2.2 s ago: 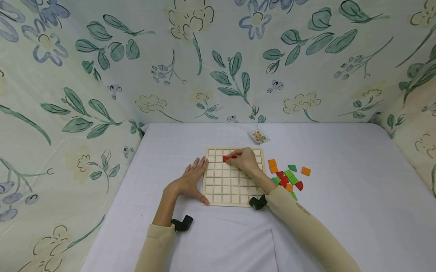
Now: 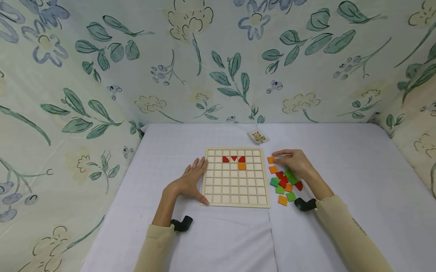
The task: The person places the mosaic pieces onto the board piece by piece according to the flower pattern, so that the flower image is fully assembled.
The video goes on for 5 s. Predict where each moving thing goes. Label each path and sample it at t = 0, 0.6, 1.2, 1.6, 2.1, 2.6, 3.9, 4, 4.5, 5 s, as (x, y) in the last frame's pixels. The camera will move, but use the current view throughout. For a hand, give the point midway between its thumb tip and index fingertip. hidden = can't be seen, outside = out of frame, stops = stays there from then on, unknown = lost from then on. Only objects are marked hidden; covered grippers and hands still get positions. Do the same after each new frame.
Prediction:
orange square tile: (271, 160) (271, 160) (270, 159) (268, 157) (242, 163) (236, 166) stops
right hand: (278, 158) (277, 160) (276, 159) (272, 158) (247, 164) (239, 167) (243, 162) (248, 161) (274, 164) (278, 168)

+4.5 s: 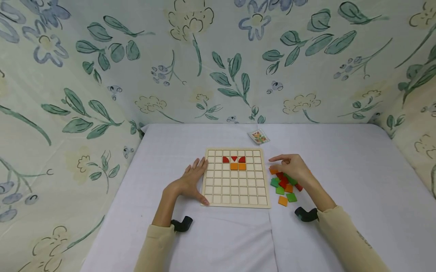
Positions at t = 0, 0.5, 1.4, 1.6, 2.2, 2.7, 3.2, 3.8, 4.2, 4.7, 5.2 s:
orange square tile: (274, 171) (273, 170) (272, 166) (273, 166) (273, 165) (258, 162) (234, 165) (229, 166) stops
right hand: (274, 164) (278, 169) (278, 168) (279, 167) (279, 166) (263, 162) (238, 166) (233, 167) (232, 167) (231, 168) (256, 167)

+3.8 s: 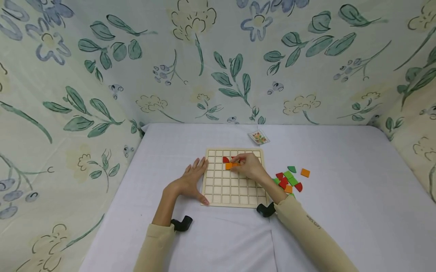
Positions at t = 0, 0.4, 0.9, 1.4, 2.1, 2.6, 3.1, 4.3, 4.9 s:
right hand: (234, 166) (232, 166) (232, 167) (257, 167) (298, 166) (299, 169) (299, 168) (292, 163) (292, 164)

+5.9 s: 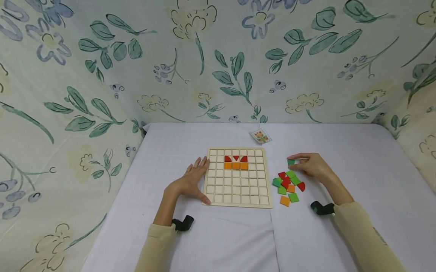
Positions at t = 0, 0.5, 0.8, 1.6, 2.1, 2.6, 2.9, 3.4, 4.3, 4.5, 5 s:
teal green quarter-circle tile: (291, 162) (289, 163) (288, 162) (287, 164) (287, 164) (270, 165) (252, 170) (246, 174) stops
right hand: (294, 163) (295, 164) (293, 164) (290, 164) (290, 165) (272, 166) (254, 172) (248, 175) (247, 173) (247, 173) (269, 167)

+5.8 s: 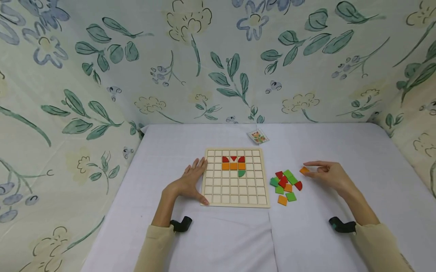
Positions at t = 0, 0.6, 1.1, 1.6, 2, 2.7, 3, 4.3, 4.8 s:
orange square tile: (305, 171) (302, 170) (302, 170) (300, 170) (293, 165) (243, 170) (237, 172) (235, 173) (233, 174)
right hand: (310, 170) (309, 171) (309, 170) (306, 171) (299, 167) (248, 171) (242, 174) (239, 175) (237, 175)

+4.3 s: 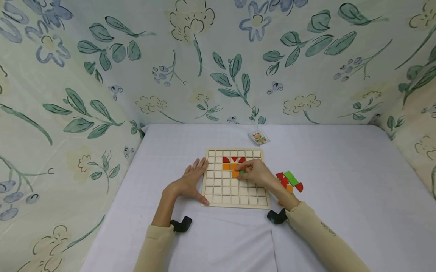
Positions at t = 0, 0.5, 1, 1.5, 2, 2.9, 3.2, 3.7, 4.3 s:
right hand: (239, 176) (238, 175) (255, 171) (285, 171) (286, 179) (279, 183) stops

